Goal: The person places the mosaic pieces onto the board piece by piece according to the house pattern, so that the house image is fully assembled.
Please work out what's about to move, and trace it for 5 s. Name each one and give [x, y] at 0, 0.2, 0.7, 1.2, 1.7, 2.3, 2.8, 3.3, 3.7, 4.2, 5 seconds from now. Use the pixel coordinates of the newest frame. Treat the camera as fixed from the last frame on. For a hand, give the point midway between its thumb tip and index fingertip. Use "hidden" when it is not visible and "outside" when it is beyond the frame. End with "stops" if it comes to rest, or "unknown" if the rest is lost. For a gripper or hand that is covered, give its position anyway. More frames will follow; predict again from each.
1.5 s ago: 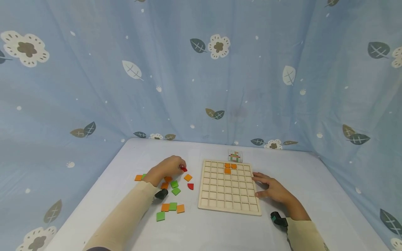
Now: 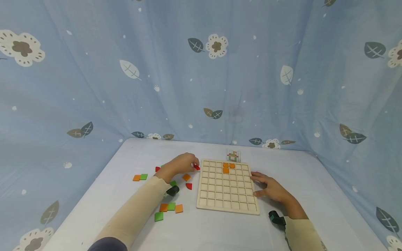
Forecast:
red quarter-circle mosaic piece: [197, 167] [201, 167] [208, 168] [214, 169] [219, 170] [225, 172] [230, 174] [232, 175] stops
left hand: [196, 170] [200, 171] [208, 171] [213, 172] [219, 175] [224, 176] [229, 178] [231, 179] stops

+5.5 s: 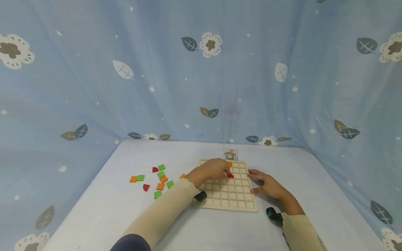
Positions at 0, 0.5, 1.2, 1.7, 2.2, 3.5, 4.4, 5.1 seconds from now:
green square mosaic piece: [161, 167] [161, 167] [161, 167] hidden hidden [162, 166] [167, 163] [180, 165]
left hand: [227, 179] [212, 176] [190, 173] [177, 172] [166, 169] [161, 168] [165, 164] [179, 167]

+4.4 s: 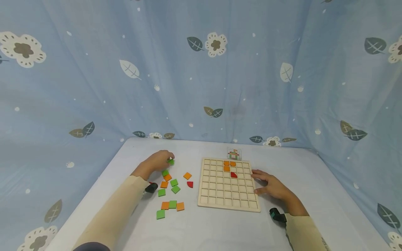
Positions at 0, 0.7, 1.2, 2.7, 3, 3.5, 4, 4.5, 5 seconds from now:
green square mosaic piece: [171, 162] [184, 164] [191, 164] [212, 167] [215, 167] [219, 168] [223, 170] [226, 172] [228, 173]
left hand: [170, 163] [183, 166] [190, 166] [212, 169] [215, 170] [219, 171] [223, 174] [227, 175] [228, 175]

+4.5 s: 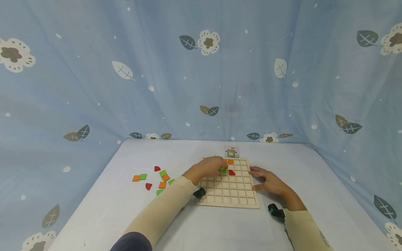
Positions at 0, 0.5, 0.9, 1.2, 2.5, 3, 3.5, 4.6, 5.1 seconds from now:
left hand: [225, 173] [225, 173] [226, 174] [226, 174] [221, 173] [213, 171] [201, 170] [169, 171] [162, 173]

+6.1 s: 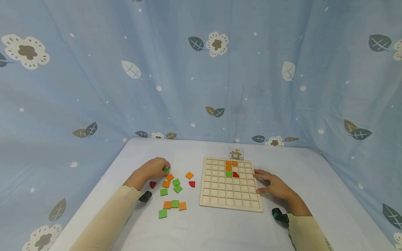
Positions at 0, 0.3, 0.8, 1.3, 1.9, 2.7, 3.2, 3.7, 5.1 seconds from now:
green square mosaic piece: [166, 171] [166, 171] [170, 169] [174, 166] [182, 165] [198, 165] [208, 166] [217, 167] [223, 172]
left hand: [167, 173] [166, 174] [168, 172] [173, 169] [181, 169] [198, 168] [208, 169] [218, 171] [223, 175]

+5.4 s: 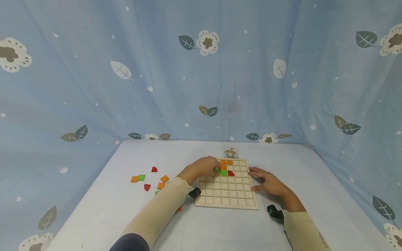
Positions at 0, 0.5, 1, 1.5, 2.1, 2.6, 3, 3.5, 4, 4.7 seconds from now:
left hand: [218, 175] [218, 175] [210, 173] [198, 172] [182, 169] [170, 170] [159, 171] [153, 172] [155, 171] [157, 172]

